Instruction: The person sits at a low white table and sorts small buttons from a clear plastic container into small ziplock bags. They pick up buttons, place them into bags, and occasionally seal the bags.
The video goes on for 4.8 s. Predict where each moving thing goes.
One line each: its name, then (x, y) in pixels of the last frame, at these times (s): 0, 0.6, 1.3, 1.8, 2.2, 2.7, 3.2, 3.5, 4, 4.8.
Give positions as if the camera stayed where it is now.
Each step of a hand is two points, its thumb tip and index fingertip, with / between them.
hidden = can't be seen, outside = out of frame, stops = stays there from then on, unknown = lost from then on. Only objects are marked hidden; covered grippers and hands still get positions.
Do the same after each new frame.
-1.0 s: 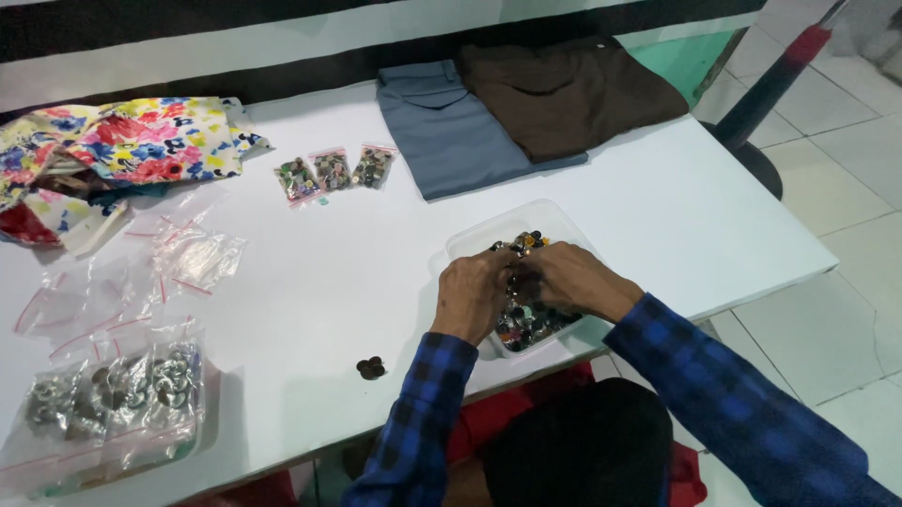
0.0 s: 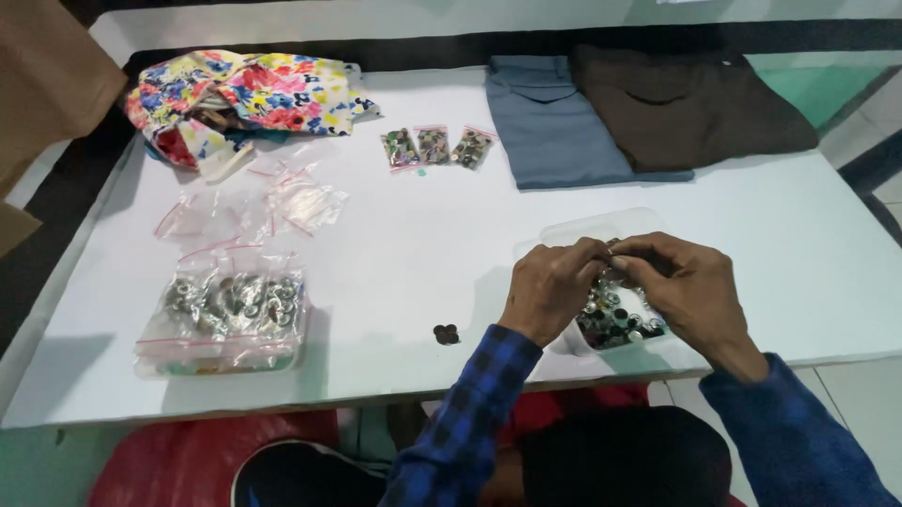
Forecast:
left hand: (601, 260)/(603, 254) (432, 361)/(427, 353) (430, 357)/(418, 334) (427, 355)/(415, 332) (422, 347)/(413, 329) (420, 347)/(410, 325) (420, 349)/(408, 326) (421, 352)/(405, 327) (472, 346)/(469, 332) (588, 285)/(599, 273)
right hand: (617, 260)/(611, 250) (453, 366)/(451, 355) (451, 355)/(453, 334) (450, 351)/(452, 331) (452, 354)/(456, 329) (451, 351)/(452, 330) (450, 351)/(452, 329) (451, 351)/(455, 328) (500, 368)/(506, 344) (624, 304)/(622, 296)

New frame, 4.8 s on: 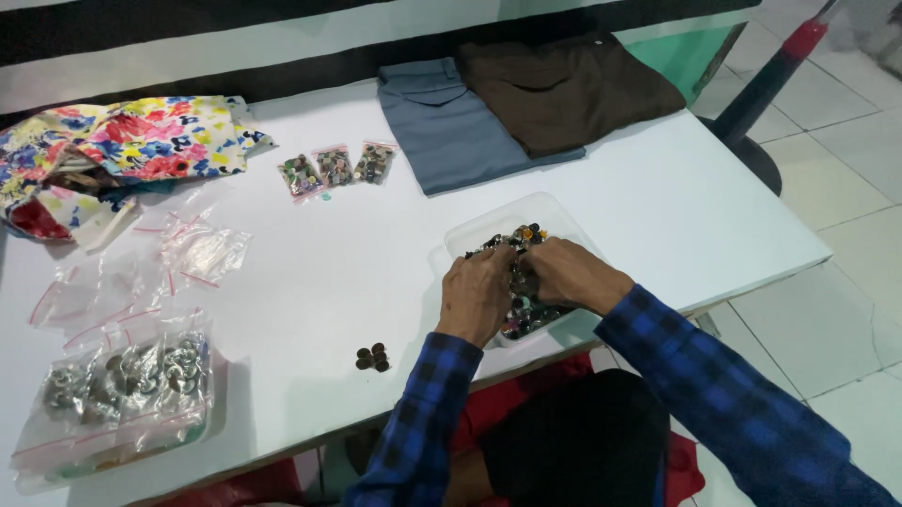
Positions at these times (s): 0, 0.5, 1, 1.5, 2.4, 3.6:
small dark brown button: hidden hidden hidden hidden (523, 269) (373, 379)
left hand: (503, 273)/(511, 260) (512, 280)/(516, 257) (512, 274)/(523, 264) (512, 276)/(521, 270) (515, 279)/(522, 272) (364, 383)/(357, 372)
right hand: (539, 284)/(537, 276) (533, 270)/(519, 275) (552, 292)/(547, 289) (554, 264)/(544, 268) (536, 272)/(523, 269) (383, 382)/(379, 372)

